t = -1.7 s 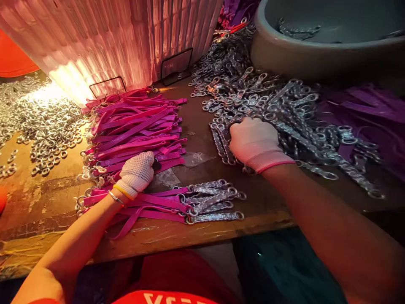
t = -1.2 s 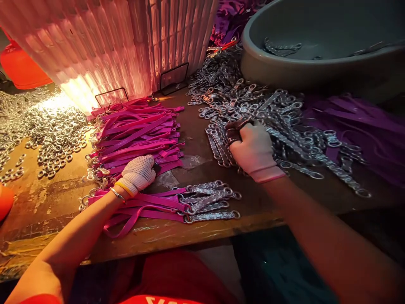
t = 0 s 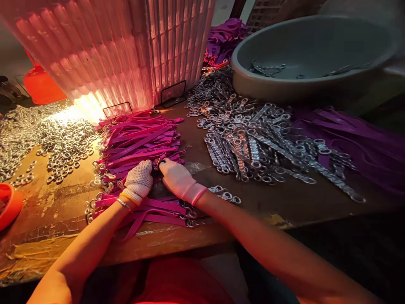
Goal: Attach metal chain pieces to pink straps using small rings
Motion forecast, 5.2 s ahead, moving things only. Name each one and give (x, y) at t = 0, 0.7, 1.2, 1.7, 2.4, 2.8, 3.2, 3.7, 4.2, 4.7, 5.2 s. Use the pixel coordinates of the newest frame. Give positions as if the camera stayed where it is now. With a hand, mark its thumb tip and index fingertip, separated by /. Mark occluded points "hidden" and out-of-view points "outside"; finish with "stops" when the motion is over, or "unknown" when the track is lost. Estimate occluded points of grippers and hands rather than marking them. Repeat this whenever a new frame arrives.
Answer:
metal chain piece: (159, 165) (165, 178) (171, 203) (185, 205) (171, 208) (175, 214) (174, 215) (194, 209) hidden hidden hidden
pink strap with clasp: hidden hidden hidden (141, 149) (125, 189) (126, 191) (129, 192) (139, 202) (119, 197) hidden hidden
small metal ring: (155, 166) (158, 179) (165, 195) (178, 195) (165, 198) (167, 204) (166, 213) (186, 206) hidden hidden hidden
metal chain piece: hidden hidden hidden hidden hidden hidden hidden hidden (224, 139) (236, 138) (169, 204)
left hand: (148, 172)/(151, 168) (156, 180)/(158, 185) (165, 188)/(164, 197) (172, 148)/(173, 149) (163, 200)/(158, 214) (164, 210)/(167, 215) (164, 215)/(167, 221) (98, 204)/(103, 195) (149, 175)/(170, 181) (158, 194)/(157, 196) (155, 207)/(155, 182)
right hand: (165, 170)/(158, 168) (165, 181)/(154, 170) (178, 206)/(176, 204) (194, 213)/(190, 215) (179, 213)/(173, 213) (185, 218)/(174, 216) (182, 224)/(175, 224) (190, 213)/(194, 211) (225, 147)/(222, 152) (223, 141)/(218, 142) (177, 212)/(161, 202)

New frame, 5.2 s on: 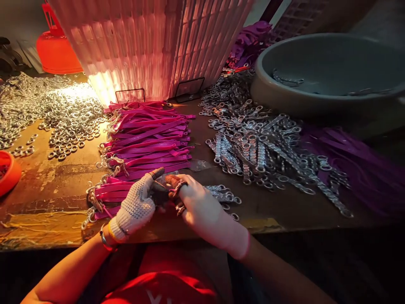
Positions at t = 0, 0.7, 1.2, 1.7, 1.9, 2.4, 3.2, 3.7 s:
metal chain piece: (177, 193) (193, 189) (182, 191) (182, 200) (180, 199) (183, 201) hidden hidden
small metal ring: (167, 186) (182, 179) (173, 181) (173, 194) (172, 195) (174, 198) hidden hidden
pink strap with clasp: hidden (145, 140) (135, 164) (135, 179) (134, 180) (135, 178) hidden hidden
left hand: (163, 193)/(165, 170) (167, 145)/(167, 146) (175, 179)/(168, 185) (167, 201)/(173, 204) (160, 202)/(169, 203) (158, 205)/(161, 210) (129, 196)/(139, 184) (144, 196)/(144, 185)
right hand: (183, 200)/(168, 189) (195, 191)/(182, 186) (188, 198)/(176, 193) (190, 207)/(173, 188) (188, 208)/(174, 197) (188, 209)/(184, 211) (164, 216)/(168, 191) (180, 209)/(170, 190)

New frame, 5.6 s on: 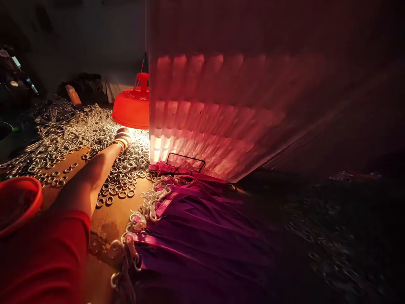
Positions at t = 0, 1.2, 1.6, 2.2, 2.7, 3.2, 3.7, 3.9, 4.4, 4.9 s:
handful of small metal rings: hidden hidden hidden (65, 204) outside outside outside outside outside outside

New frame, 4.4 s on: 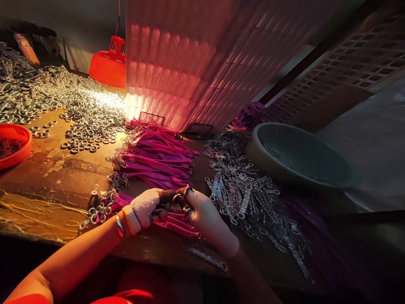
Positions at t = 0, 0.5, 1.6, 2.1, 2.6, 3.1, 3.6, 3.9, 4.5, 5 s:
handful of small metal rings: (159, 209) (158, 203) (162, 189) hidden hidden hidden hidden hidden hidden hidden
metal chain piece: (184, 201) (175, 205) (167, 214) (180, 218) (179, 220) (184, 228) (189, 230) (204, 216) (206, 219) (206, 219)
pink strap with clasp: hidden hidden hidden (150, 176) (144, 194) (147, 189) (153, 190) (161, 199) stops
small metal ring: hidden hidden (152, 239) (152, 239) (152, 239) (152, 239) (152, 239) (152, 239) (145, 246) (159, 269)
metal chain piece: hidden hidden hidden hidden hidden hidden hidden hidden (211, 220) (176, 261)
left hand: (177, 197)/(176, 203) (172, 193)/(170, 197) (177, 179)/(175, 182) (180, 200)/(182, 197) (183, 208)/(171, 221) (184, 215)/(172, 227) (181, 220)/(181, 222) (163, 218)/(164, 218) (135, 253)/(141, 248) (166, 264)/(157, 274)
right hand: (187, 207)/(177, 203) (174, 205)/(173, 207) (167, 224)/(165, 222) (185, 230)/(175, 223) (187, 232)/(180, 227) (191, 233)/(180, 217) (199, 238)/(193, 240) (223, 208)/(216, 206) (215, 220)/(201, 207) (177, 270)/(159, 247)

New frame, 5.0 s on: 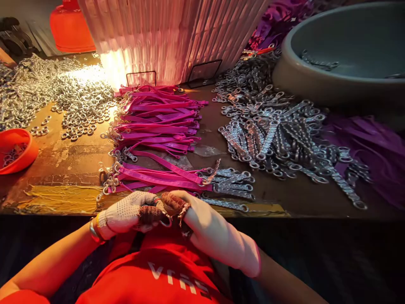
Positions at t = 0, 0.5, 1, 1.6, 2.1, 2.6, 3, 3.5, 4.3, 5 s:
small metal ring: (166, 220) (176, 201) (198, 168) (184, 169) (187, 174) (185, 181) (212, 170) (212, 170) hidden hidden
metal chain piece: (180, 211) (183, 205) (211, 178) (197, 176) (195, 180) (193, 185) (230, 171) (230, 171) hidden hidden
pink strap with clasp: hidden hidden (145, 152) (141, 151) (147, 155) (147, 157) (154, 154) (154, 154) hidden hidden
metal chain piece: hidden hidden hidden hidden hidden hidden (226, 131) (221, 126) (187, 164) (183, 171)
small metal ring: hidden hidden hidden hidden hidden hidden hidden hidden (178, 154) (177, 170)
left hand: (168, 214)/(164, 224) (178, 201)/(169, 207) (174, 155)/(173, 157) (183, 155)/(174, 171) (184, 175)/(180, 184) (190, 178)/(190, 186) (178, 155)/(187, 158) (176, 156)/(184, 154) (177, 153)/(183, 152) (179, 169)/(173, 177)
right hand: (185, 218)/(161, 202) (188, 207)/(188, 212) (212, 178)/(201, 172) (202, 180)/(191, 178) (204, 184)/(194, 183) (203, 190)/(197, 194) (224, 137)/(225, 135) (218, 133)/(209, 126) (187, 170)/(178, 165) (197, 176)/(189, 177)

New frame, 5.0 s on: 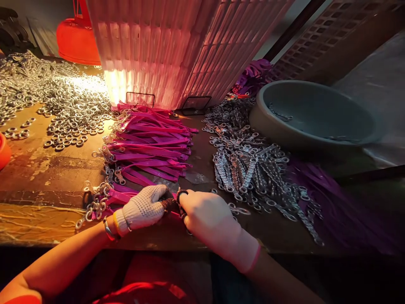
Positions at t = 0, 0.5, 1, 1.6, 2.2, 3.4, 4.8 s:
handful of small metal rings: hidden hidden hidden hidden hidden (161, 213) (165, 222)
metal chain piece: (180, 203) (192, 199) (209, 202) (190, 205) (191, 208) (221, 200) hidden
small metal ring: (174, 203) (181, 189) (198, 191) (183, 197) (185, 198) (209, 201) hidden
pink strap with clasp: hidden hidden (145, 169) (143, 178) (147, 179) (158, 182) (158, 182)
metal chain piece: hidden hidden hidden hidden hidden (216, 156) (191, 216)
left hand: (175, 200)/(169, 209) (179, 186)/(174, 195) (179, 185)/(181, 185) (177, 196)/(170, 204) (184, 200)/(177, 210) (177, 186)/(173, 193) (188, 204)/(181, 218)
right hand: (191, 208)/(183, 208) (189, 198)/(182, 198) (207, 205)/(194, 196) (191, 207)/(183, 207) (195, 209)/(184, 202) (219, 161)/(215, 163) (196, 219)/(191, 213)

